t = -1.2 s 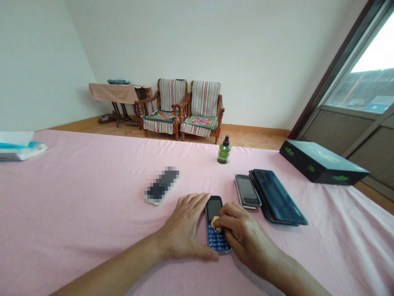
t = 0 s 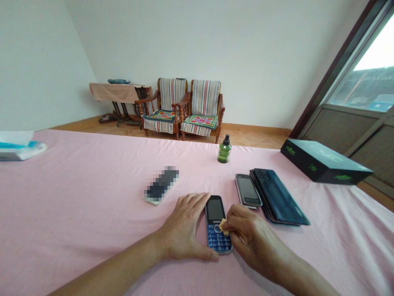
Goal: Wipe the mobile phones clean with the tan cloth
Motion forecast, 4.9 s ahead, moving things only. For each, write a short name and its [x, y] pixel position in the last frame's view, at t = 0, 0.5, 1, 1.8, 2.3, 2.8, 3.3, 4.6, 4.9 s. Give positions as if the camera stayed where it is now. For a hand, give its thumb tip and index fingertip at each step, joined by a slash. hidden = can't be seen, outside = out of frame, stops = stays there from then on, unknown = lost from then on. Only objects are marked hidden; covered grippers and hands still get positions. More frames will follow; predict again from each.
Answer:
tan cloth: [223, 226] [232, 223] [225, 226] [216, 228] [227, 221] [212, 239] [233, 224] [239, 222] [237, 222]
blue keypad phone: [217, 224] [218, 224] [217, 224] [216, 223] [217, 224] [213, 221] [217, 224] [214, 217] [215, 221]
left hand: [220, 261]/[212, 196] [219, 261]/[212, 196] [218, 259]/[213, 196] [218, 258]/[215, 198] [219, 260]/[214, 197] [219, 260]/[214, 197] [218, 261]/[211, 196] [215, 256]/[208, 189] [219, 260]/[212, 194]
right hand: [234, 232]/[224, 241] [234, 229]/[223, 228] [229, 230]/[216, 230] [219, 231]/[207, 232] [230, 226]/[219, 228] [220, 245]/[212, 256] [233, 224]/[221, 231] [239, 224]/[232, 231] [237, 225]/[228, 230]

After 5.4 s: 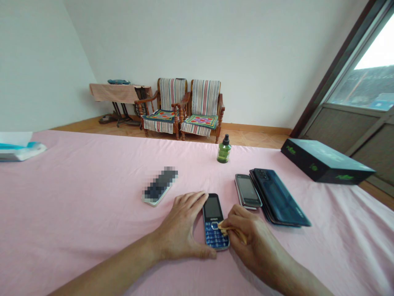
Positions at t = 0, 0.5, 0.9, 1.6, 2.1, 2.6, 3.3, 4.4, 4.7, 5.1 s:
tan cloth: [229, 230] [226, 231] [231, 229] [219, 228] [222, 228] [219, 233] [215, 234] [220, 226] stops
right hand: [233, 232]/[225, 243] [232, 235]/[225, 248] [237, 227]/[229, 236] [226, 230]/[222, 242] [229, 229]/[223, 240] [225, 232]/[220, 243] [223, 236]/[217, 246] [228, 228]/[220, 237] [227, 224]/[220, 236] [229, 225]/[220, 238]

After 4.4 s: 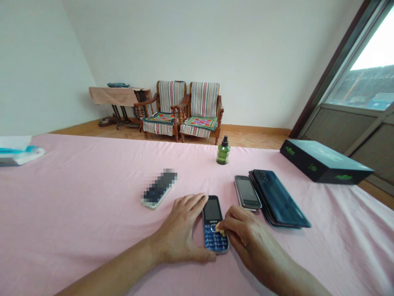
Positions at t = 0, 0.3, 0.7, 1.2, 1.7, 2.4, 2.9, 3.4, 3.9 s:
tan cloth: [220, 229] [220, 228] [221, 231] [223, 224] [223, 224] [224, 226] [230, 225] [233, 231] [227, 228]
right hand: [228, 230]/[220, 240] [227, 226]/[220, 239] [229, 227]/[220, 241] [229, 230]/[223, 240] [230, 229]/[220, 231] [230, 227]/[220, 228] [227, 225]/[233, 234] [231, 212]/[233, 224] [231, 223]/[225, 230]

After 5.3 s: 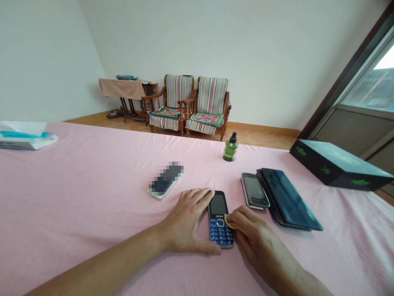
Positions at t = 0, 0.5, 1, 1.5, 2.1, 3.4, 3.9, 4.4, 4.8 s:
tan cloth: [229, 221] [235, 228] [231, 231] [227, 226] [227, 234] [221, 208] [217, 210] [216, 214] [217, 218]
blue keypad phone: [220, 220] [220, 220] [220, 219] [220, 219] [220, 223] [219, 208] stops
left hand: [223, 257]/[216, 193] [223, 257]/[215, 193] [222, 256]/[215, 193] [224, 259]/[218, 193] [218, 261]/[218, 195] [216, 241]/[219, 188] [216, 237]/[218, 187] stops
right hand: [237, 226]/[228, 235] [231, 229]/[227, 235] [235, 230]/[225, 242] [236, 227]/[225, 237] [238, 237]/[227, 248] [231, 210]/[218, 217] [226, 212]/[213, 217] [224, 215]/[216, 225] [226, 217]/[218, 228]

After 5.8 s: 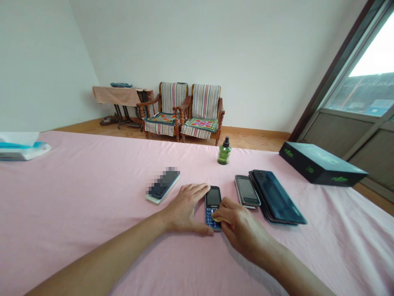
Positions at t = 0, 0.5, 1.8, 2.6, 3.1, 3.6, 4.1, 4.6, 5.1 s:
tan cloth: [218, 218] [231, 215] [217, 219] [227, 217] [219, 217] [213, 219] [227, 219] [212, 222] [218, 222]
left hand: [214, 240]/[212, 188] [214, 238]/[213, 189] [213, 237]/[213, 189] [213, 236]/[212, 189] [213, 238]/[212, 189] [210, 236]/[214, 189] [214, 238]/[213, 188] [206, 235]/[212, 188] [211, 239]/[211, 188]
right hand: [228, 222]/[216, 229] [232, 215]/[222, 221] [221, 222]/[215, 231] [231, 221]/[223, 228] [224, 220]/[215, 225] [217, 223]/[211, 232] [231, 221]/[220, 224] [216, 228]/[209, 232] [222, 225]/[214, 228]

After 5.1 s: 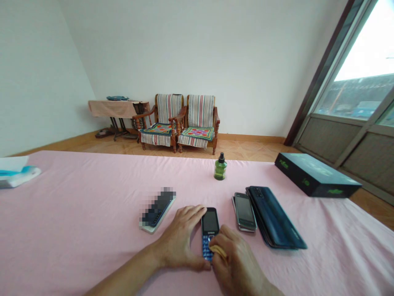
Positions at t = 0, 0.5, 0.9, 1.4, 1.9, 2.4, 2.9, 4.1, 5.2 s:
tan cloth: [217, 250] [228, 251] [226, 256] [226, 253] [227, 255] [216, 254] [224, 252] stops
right hand: [221, 253]/[213, 258] [230, 254]/[219, 252] [228, 258]/[217, 256] [228, 254]/[218, 258] [227, 255]/[221, 266] [217, 256]/[214, 266] [227, 254]/[218, 259] [230, 255]/[220, 261] [227, 255]/[220, 264]

